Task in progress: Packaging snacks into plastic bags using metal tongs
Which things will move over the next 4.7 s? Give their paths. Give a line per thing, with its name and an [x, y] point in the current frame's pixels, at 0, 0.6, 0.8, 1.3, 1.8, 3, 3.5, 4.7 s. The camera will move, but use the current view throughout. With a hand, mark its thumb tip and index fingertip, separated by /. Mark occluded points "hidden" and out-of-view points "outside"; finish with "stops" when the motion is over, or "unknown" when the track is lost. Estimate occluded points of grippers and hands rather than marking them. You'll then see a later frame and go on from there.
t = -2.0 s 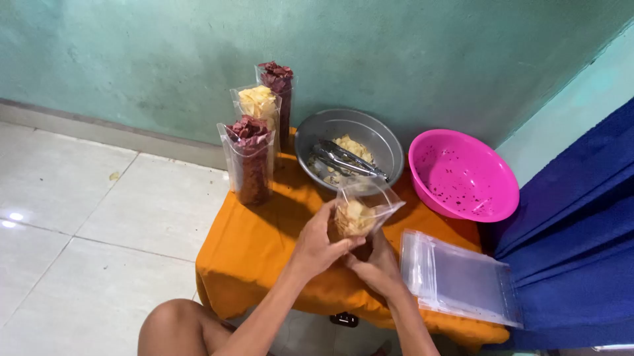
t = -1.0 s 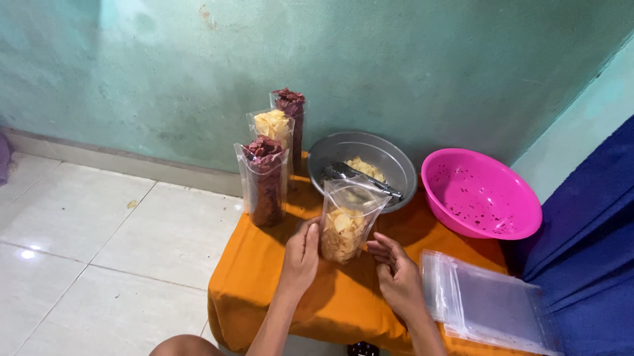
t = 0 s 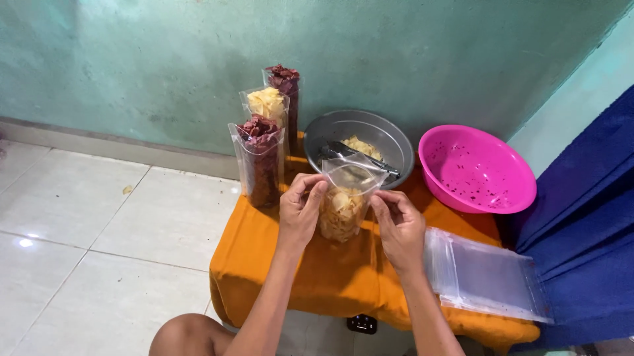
clear plastic bag of yellow chips: [346, 203] [344, 202] [343, 201] [345, 200] [343, 203] [343, 202] [343, 205] [315, 169]
metal tongs: [363, 159] [363, 159] [363, 159] [363, 159] [363, 159] [363, 159] [363, 159] [399, 127]
left hand: [324, 181]/[329, 176] [320, 204]/[321, 202] [317, 209]/[320, 211] [317, 215]/[318, 213] [324, 188]/[321, 183] [323, 199]/[321, 197] [317, 223]/[316, 222] [332, 192]/[296, 163]
right hand: [376, 198]/[376, 191] [359, 219]/[357, 222] [358, 219]/[357, 223] [358, 227]/[353, 228] [367, 200]/[370, 199] [365, 210]/[366, 206] [355, 231]/[353, 225] [405, 135]/[407, 125]

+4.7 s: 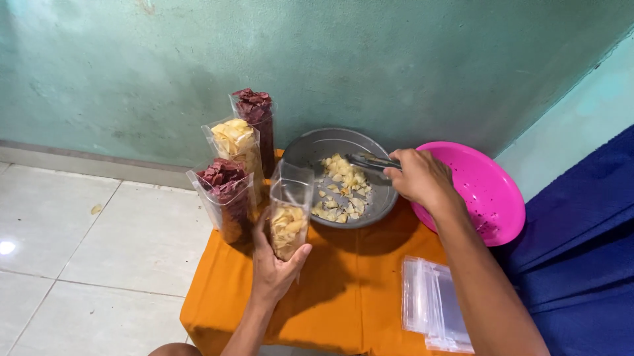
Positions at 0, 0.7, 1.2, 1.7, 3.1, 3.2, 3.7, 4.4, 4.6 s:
metal tongs: [381, 163] [381, 161] [379, 164] [372, 165] [390, 177] [387, 173] [365, 168] [383, 168] [364, 173]
left hand: [308, 245]/[268, 209] [301, 244]/[276, 211] [297, 243]/[271, 210] [294, 242]/[268, 208] [299, 244]/[276, 212] [299, 244]/[275, 210] [299, 244]/[276, 211] [293, 239]/[273, 211] [291, 243]/[268, 213]
right hand: [388, 172]/[391, 157] [412, 174]/[405, 159] [393, 173]/[396, 151] [385, 174]/[387, 154] [394, 183]/[397, 160] [401, 180]/[405, 155] [404, 177]/[401, 144] [387, 170]/[396, 154] [369, 180]/[375, 159]

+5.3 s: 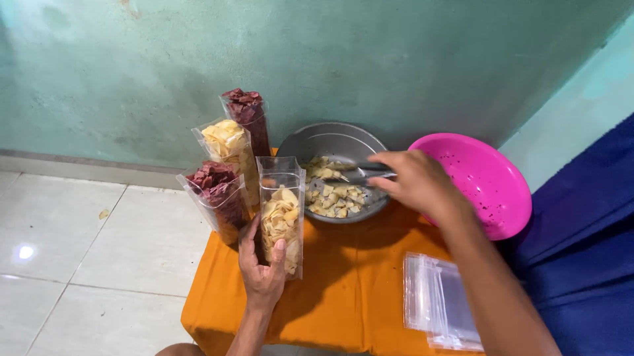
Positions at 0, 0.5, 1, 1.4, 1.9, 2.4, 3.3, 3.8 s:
clear plastic bag of yellow chips: [281, 216] [281, 217] [281, 218] [282, 218] [284, 221] [283, 224] [278, 249] [274, 239]
metal tongs: [359, 174] [350, 170] [357, 175] [342, 185] [370, 170] [354, 193] [367, 261] [411, 219]
left hand: [279, 241]/[257, 217] [278, 243]/[257, 217] [278, 244]/[257, 217] [277, 243]/[257, 217] [280, 245]/[260, 217] [277, 248]/[258, 220] [270, 277]/[254, 242] [287, 275]/[249, 236]
right hand: [372, 184]/[370, 161] [355, 185]/[355, 169] [365, 184]/[371, 164] [351, 196]/[352, 177] [378, 176]/[386, 157] [365, 209]/[374, 195] [382, 273]/[391, 257] [425, 223]/[437, 215]

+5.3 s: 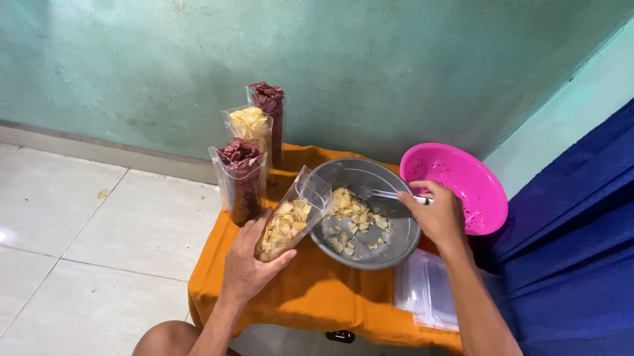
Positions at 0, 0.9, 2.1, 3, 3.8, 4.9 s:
metal tongs: [388, 195] [385, 182] [391, 240] [400, 243] [373, 256] [366, 176]
left hand: [294, 253]/[269, 213] [286, 248]/[268, 216] [294, 253]/[268, 216] [291, 257]/[263, 221] [292, 257]/[263, 217] [296, 245]/[263, 198]
right hand: [400, 196]/[409, 187] [408, 185]/[416, 166] [397, 237]/[400, 219] [412, 261]/[445, 270] [369, 263]/[386, 257] [377, 159]/[384, 169]

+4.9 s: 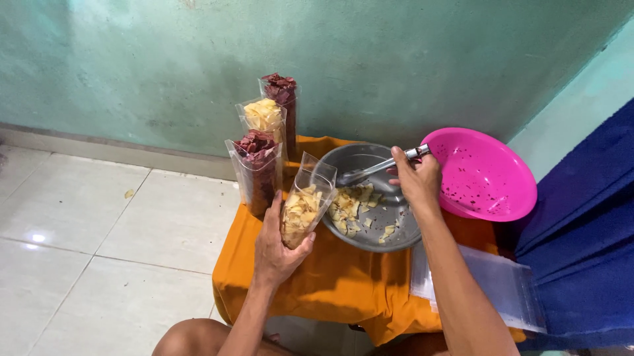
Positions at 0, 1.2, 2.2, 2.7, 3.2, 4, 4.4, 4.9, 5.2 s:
clear plastic bag of yellow chips: [305, 203] [310, 202] [305, 201] [307, 202] [295, 207] [294, 210] [319, 212] [327, 211] [319, 209]
metal tongs: [382, 165] [384, 139] [384, 167] [378, 137] [397, 178] [372, 171] [368, 168] stops
gray plastic bowl: [369, 197] [369, 197] [369, 197] [369, 197] [369, 197] [369, 159] [364, 157] stops
left hand: [314, 237]/[279, 191] [317, 236]/[287, 190] [313, 233]/[282, 190] [315, 236]/[285, 190] [310, 233]/[269, 195] [315, 239]/[275, 204] [341, 243]/[301, 208] [345, 242]/[313, 201] [338, 235]/[311, 202]
right hand: [394, 147]/[401, 157] [417, 103]/[421, 120] [402, 151]/[409, 160] [405, 106]/[413, 119] [406, 167]/[429, 171] [393, 184]/[416, 181] [393, 218]/[405, 202] [345, 255]/[343, 229] [349, 252]/[349, 228]

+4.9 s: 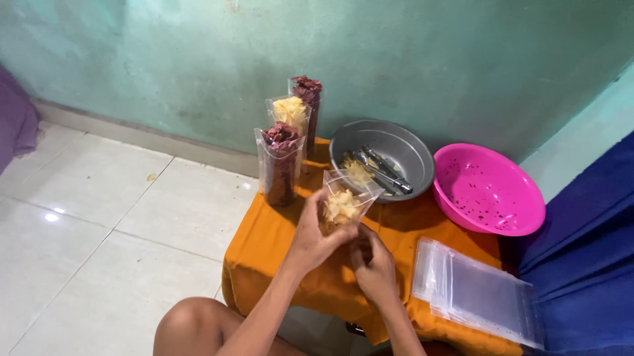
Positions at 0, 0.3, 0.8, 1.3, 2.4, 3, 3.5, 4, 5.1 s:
clear plastic bag of yellow chips: [343, 203] [336, 200] [302, 204] [307, 195] [333, 186] [351, 197] [353, 201] [336, 192] [340, 191]
metal tongs: [385, 170] [385, 170] [385, 170] [385, 170] [378, 173] [403, 168] [407, 199] [407, 182] [414, 149]
gray plastic bowl: [381, 160] [381, 160] [381, 160] [381, 160] [385, 162] [388, 165] [396, 166] [389, 166] [388, 167]
left hand: [357, 232]/[330, 193] [351, 225]/[329, 194] [328, 235]/[303, 206] [321, 220]/[310, 194] [357, 208]/[333, 176] [365, 225]/[349, 182] [365, 225]/[348, 182] [349, 212]/[319, 180] [339, 211]/[319, 177]
right hand: [355, 248]/[355, 224] [358, 246]/[360, 225] [311, 229]/[309, 218] [331, 216]/[327, 206] [379, 186]/[383, 172] [426, 173]/[427, 181] [430, 191]/[435, 203] [434, 181]/[432, 194] [447, 143]/[450, 126]

